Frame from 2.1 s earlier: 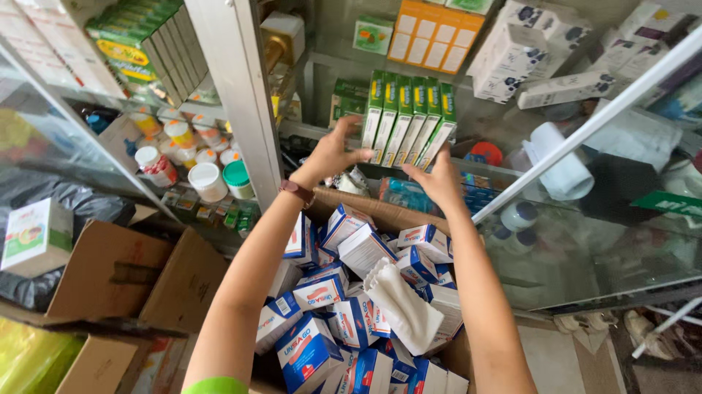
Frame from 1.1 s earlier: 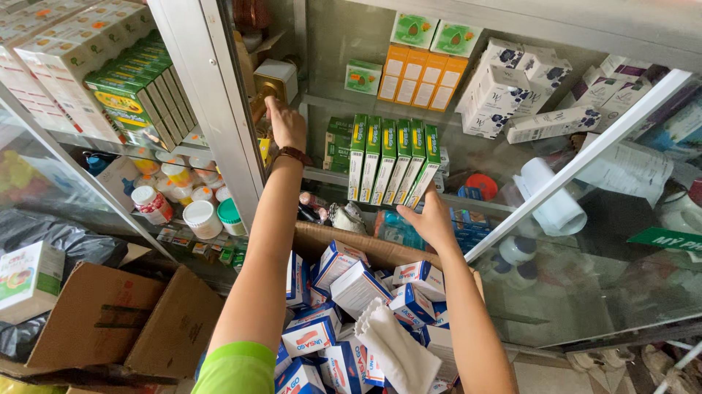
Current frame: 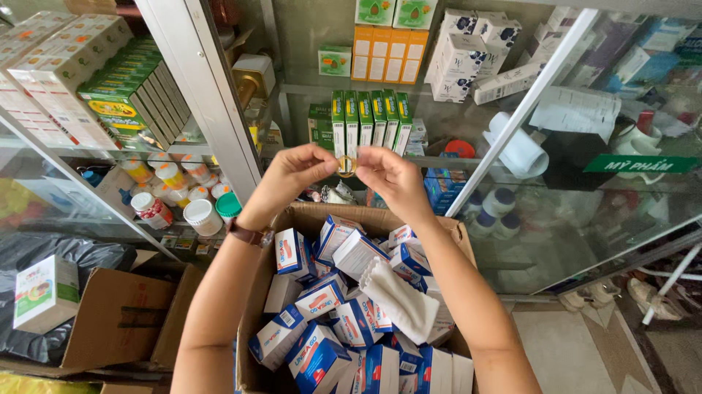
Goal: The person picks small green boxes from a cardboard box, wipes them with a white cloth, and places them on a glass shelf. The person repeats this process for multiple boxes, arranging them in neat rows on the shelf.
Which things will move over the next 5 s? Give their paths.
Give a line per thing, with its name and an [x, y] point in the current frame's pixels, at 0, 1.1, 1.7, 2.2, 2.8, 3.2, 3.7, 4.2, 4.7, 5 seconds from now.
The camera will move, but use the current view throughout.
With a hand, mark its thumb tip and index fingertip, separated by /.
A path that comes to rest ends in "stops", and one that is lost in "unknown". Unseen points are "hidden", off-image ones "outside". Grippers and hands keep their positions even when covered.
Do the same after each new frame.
thin yellow rubber band: [347, 165] [380, 176] [379, 194] [373, 196] hidden hidden hidden hidden hidden hidden
left hand: [331, 166]/[333, 166] [317, 172]/[317, 169] [316, 131]/[314, 128] [364, 199]/[357, 191] [315, 139]/[347, 94] [331, 129]/[349, 78] [332, 119]/[341, 111] [334, 136]/[346, 120] [344, 139]/[329, 112] [337, 107]/[337, 106]
right hand: [368, 171]/[364, 158] [391, 169]/[388, 174] [383, 196]/[381, 197] [381, 198]/[386, 196] [422, 143]/[403, 95] [408, 129]/[399, 82] [409, 125]/[392, 106] [412, 135]/[400, 104] [417, 119]/[407, 118] [419, 119]/[410, 118]

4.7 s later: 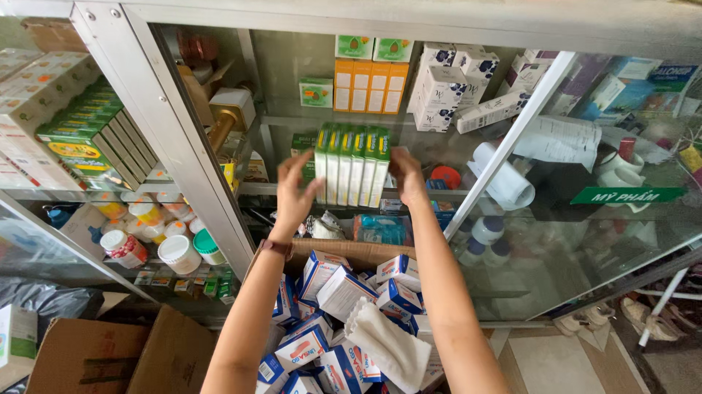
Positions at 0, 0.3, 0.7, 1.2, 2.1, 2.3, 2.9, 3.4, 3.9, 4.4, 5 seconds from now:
bunch of small green boxes: [351, 163] [358, 159] [357, 158] [358, 157] [356, 159] [357, 157] [358, 157] [357, 153] [355, 163] [242, 266] [17, 342]
left hand: [324, 180]/[307, 153] [316, 144]/[317, 142] [317, 145]/[333, 140] [322, 144]/[335, 140] [320, 150]/[325, 140] [321, 156]/[309, 129] [343, 184]/[327, 129] [340, 186]/[319, 125] [340, 192]/[318, 115] [245, 311]/[211, 212] [87, 372]/[6, 296]
right hand: [400, 153]/[390, 152] [402, 153]/[393, 152] [392, 147]/[374, 142] [386, 148]/[367, 146] [396, 151]/[379, 141] [399, 161]/[387, 132] [376, 186]/[379, 136] [374, 183]/[382, 132] [380, 189]/[396, 119] [283, 308]/[245, 208] [104, 357]/outside

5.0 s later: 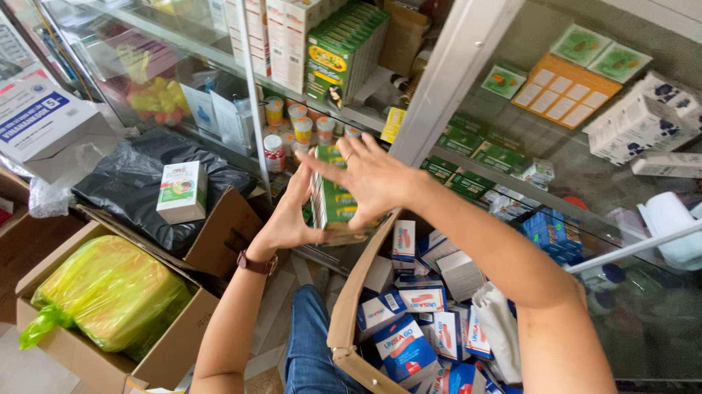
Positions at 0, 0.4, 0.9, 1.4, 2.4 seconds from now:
bunch of small green boxes: [343, 192] [343, 100] [355, 92] [367, 78] [382, 62]
left hand: [332, 236]/[307, 154] [309, 168]/[284, 125] [377, 138]/[375, 128] [385, 131]/[387, 131] [369, 142]/[372, 136]
right hand: [357, 231]/[300, 152] [344, 120]/[323, 7] [351, 93]/outside [363, 87]/outside [370, 108]/[366, 87]

